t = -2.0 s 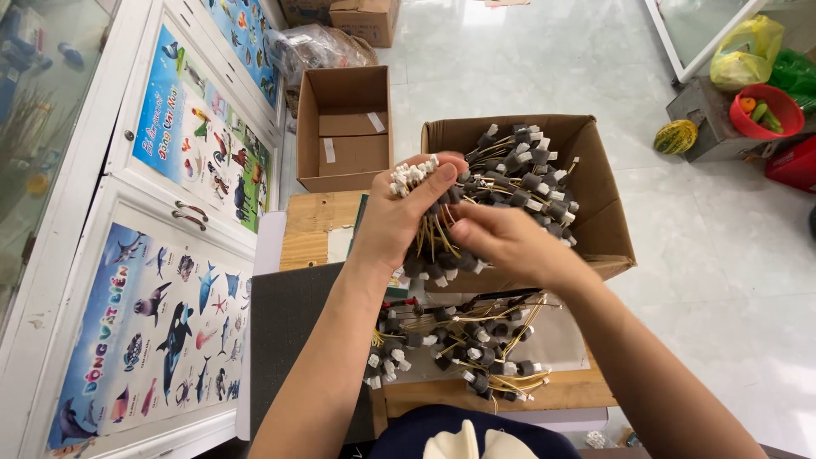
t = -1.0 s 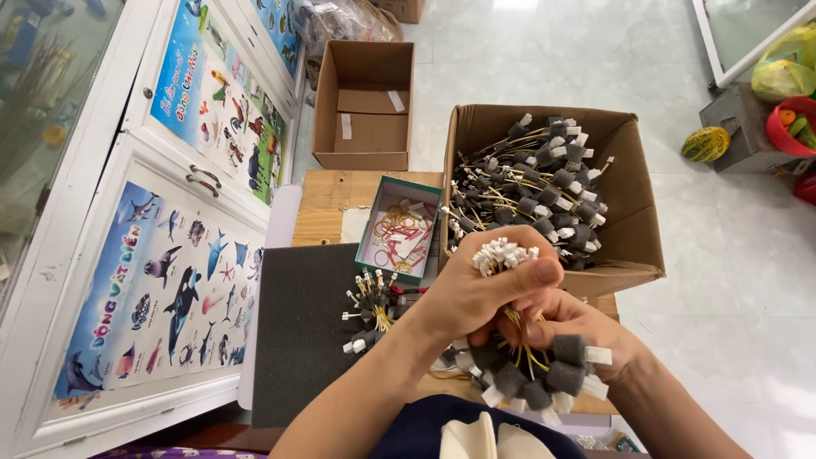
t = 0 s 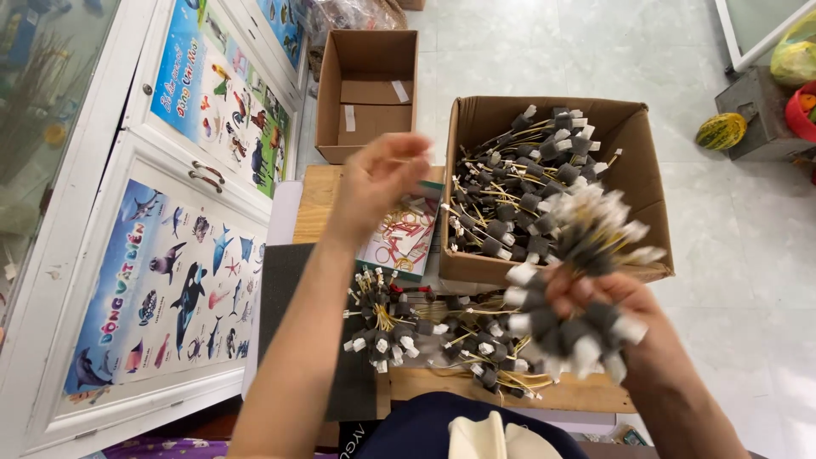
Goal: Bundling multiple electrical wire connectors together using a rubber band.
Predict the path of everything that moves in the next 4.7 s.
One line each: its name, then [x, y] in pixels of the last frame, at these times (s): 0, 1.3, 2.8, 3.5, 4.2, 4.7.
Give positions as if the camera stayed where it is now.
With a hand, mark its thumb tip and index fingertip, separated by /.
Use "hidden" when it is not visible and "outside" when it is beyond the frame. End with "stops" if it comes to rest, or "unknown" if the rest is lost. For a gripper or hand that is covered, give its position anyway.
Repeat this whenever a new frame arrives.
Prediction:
bundle of yellow wire connectors: [580, 280] [526, 282] [559, 278] [544, 290] [637, 239] [553, 228]
thin rubber band: hidden [487, 243] [508, 259] [497, 272] hidden hidden
left hand: [424, 161]/[429, 144] [478, 249]/[476, 247] [466, 245]/[489, 252] [466, 292]/[466, 293] [460, 172]/[468, 179] [426, 161]/[446, 129]
right hand: [577, 288]/[558, 300] [530, 270]/[514, 277] [556, 259]/[537, 265] [554, 266]/[530, 264] [615, 231]/[597, 223] [534, 239]/[517, 242]

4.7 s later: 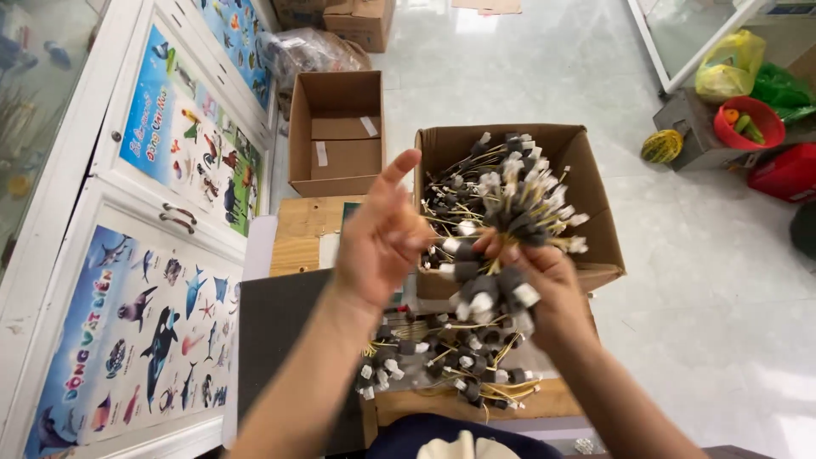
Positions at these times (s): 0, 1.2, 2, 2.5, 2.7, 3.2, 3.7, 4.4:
bundle of yellow wire connectors: [507, 242] [407, 338] [313, 338] stops
bundle of yellow wire connectors: hidden hidden hidden hidden [432, 177] [482, 210] [463, 216] [421, 180]
left hand: [401, 188]/[417, 159] [413, 312]/[405, 269] [319, 266]/[314, 256] [498, 209]/[495, 204] [417, 132]/[432, 144] [485, 167]/[498, 179] [441, 148]/[457, 169] [408, 130]/[429, 145]
right hand: [505, 256]/[490, 259] [420, 334]/[408, 327] [484, 219]/[489, 231] [516, 218]/[516, 230] [554, 198]/[548, 207] [543, 196]/[532, 204] [516, 202]/[506, 213] [474, 227]/[464, 207]

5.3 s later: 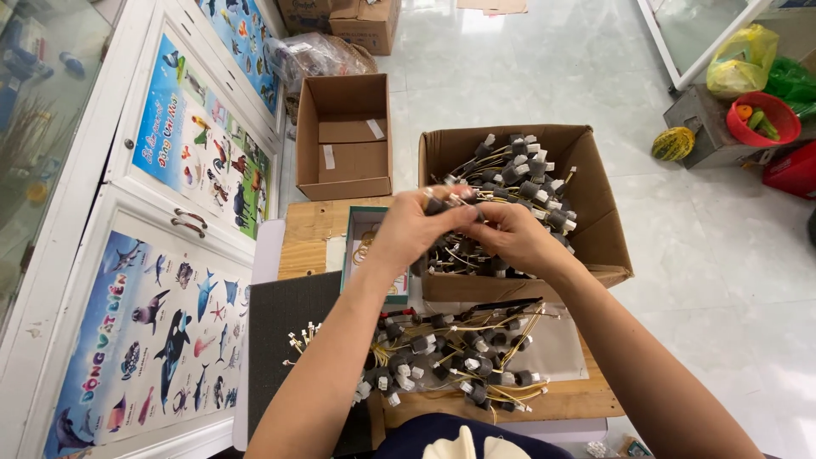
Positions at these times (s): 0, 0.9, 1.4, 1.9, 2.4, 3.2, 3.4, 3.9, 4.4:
bundle of yellow wire connectors: [444, 217] [399, 198] [448, 213] [416, 201] [405, 204] [396, 200] [399, 198] [401, 210] [400, 218]
left hand: [471, 211]/[470, 193] [414, 157]/[423, 156] [478, 177]/[474, 187] [432, 160]/[442, 166] [400, 151]/[425, 158] [389, 153]/[408, 162] [391, 153]/[418, 181] [382, 154]/[404, 168] [406, 170]/[408, 165]
right hand: [461, 228]/[468, 238] [476, 227]/[475, 175] [481, 214]/[475, 213] [552, 157]/[536, 152] [497, 225]/[491, 207] [555, 170]/[550, 180] [562, 179]/[558, 185] [482, 206]/[475, 200] [481, 218]/[492, 188]

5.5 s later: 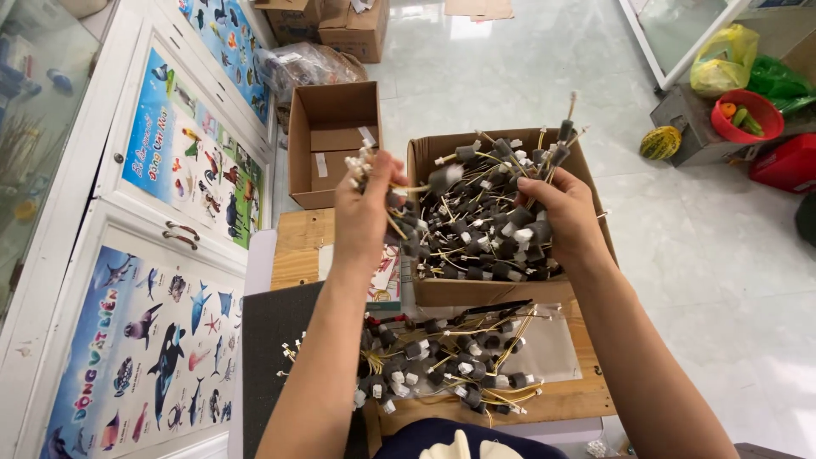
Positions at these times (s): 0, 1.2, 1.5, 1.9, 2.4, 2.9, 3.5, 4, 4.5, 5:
bundle of yellow wire connectors: [389, 204] [438, 215] [430, 212] [408, 205] [406, 209] [438, 213] [387, 199] [413, 208] [462, 235] [465, 237]
left hand: [393, 166]/[402, 181] [472, 194]/[452, 171] [451, 169]/[449, 165] [406, 156]/[421, 172] [407, 159]/[422, 171] [456, 169]/[467, 175] [383, 146]/[394, 152] [402, 147]/[415, 145] [494, 202]/[491, 203] [501, 207]/[494, 191]
right hand: [525, 183]/[524, 181] [502, 208]/[492, 211] [500, 213]/[483, 212] [534, 193]/[511, 191] [559, 177]/[549, 170] [488, 215]/[474, 212] [509, 221]/[503, 197] [471, 263]/[455, 215] [486, 227]/[482, 226] [491, 216]/[488, 219]

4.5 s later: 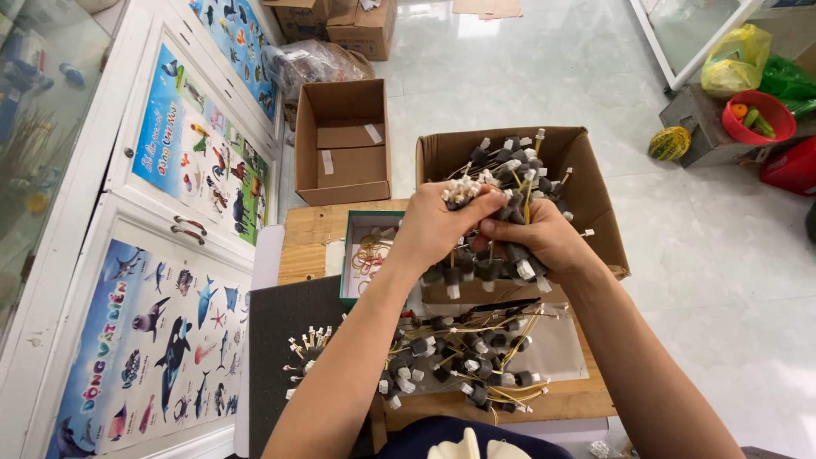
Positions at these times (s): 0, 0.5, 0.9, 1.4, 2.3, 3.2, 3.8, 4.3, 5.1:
bundle of yellow wire connectors: [464, 232] [467, 234] [453, 225] [447, 229] [449, 218] [456, 224] [437, 215] [436, 220] [434, 222]
left hand: [497, 199]/[493, 199] [504, 204]/[497, 188] [490, 188]/[483, 176] [462, 173]/[463, 189] [463, 168]/[461, 176] [481, 180]/[481, 182] [441, 161]/[449, 175] [455, 164]/[455, 181] [441, 169]/[451, 171]
right hand: [488, 224]/[484, 223] [493, 213]/[490, 217] [484, 223]/[478, 218] [521, 196]/[499, 220] [498, 205]/[477, 182] [491, 192]/[489, 171] [503, 191]/[485, 182] [488, 222]/[474, 210] [554, 166]/[542, 178]

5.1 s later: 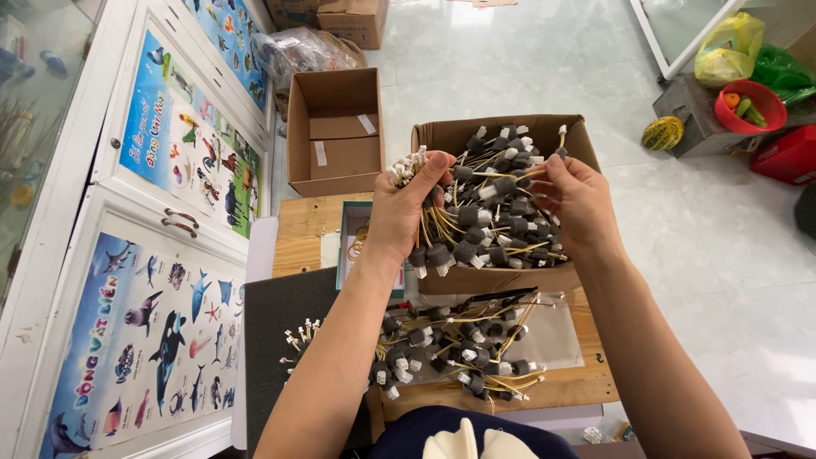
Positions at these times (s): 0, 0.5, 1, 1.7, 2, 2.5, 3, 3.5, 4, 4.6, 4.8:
bundle of yellow wire connectors: [433, 214] [426, 213] [443, 232] [444, 267] [445, 280] [441, 283] [443, 276] [441, 270] [438, 277] [467, 323] [471, 327]
left hand: [440, 160]/[450, 162] [433, 157]/[437, 164] [454, 172]/[469, 168] [454, 203]/[457, 215] [457, 222]/[466, 218] [449, 218]/[455, 194] [454, 238]/[440, 171] [419, 209]/[413, 169] [433, 212]/[425, 170] [487, 280]/[490, 224] [491, 284]/[498, 241]
right hand: [555, 158]/[542, 170] [538, 175]/[527, 182] [431, 258]/[439, 250] [439, 290]/[423, 280] [451, 303]/[440, 303] [452, 277]/[440, 274] [460, 253]/[450, 260] [450, 252]/[435, 243] [431, 272]/[418, 263] [452, 338]/[437, 308] [461, 350]/[466, 348]

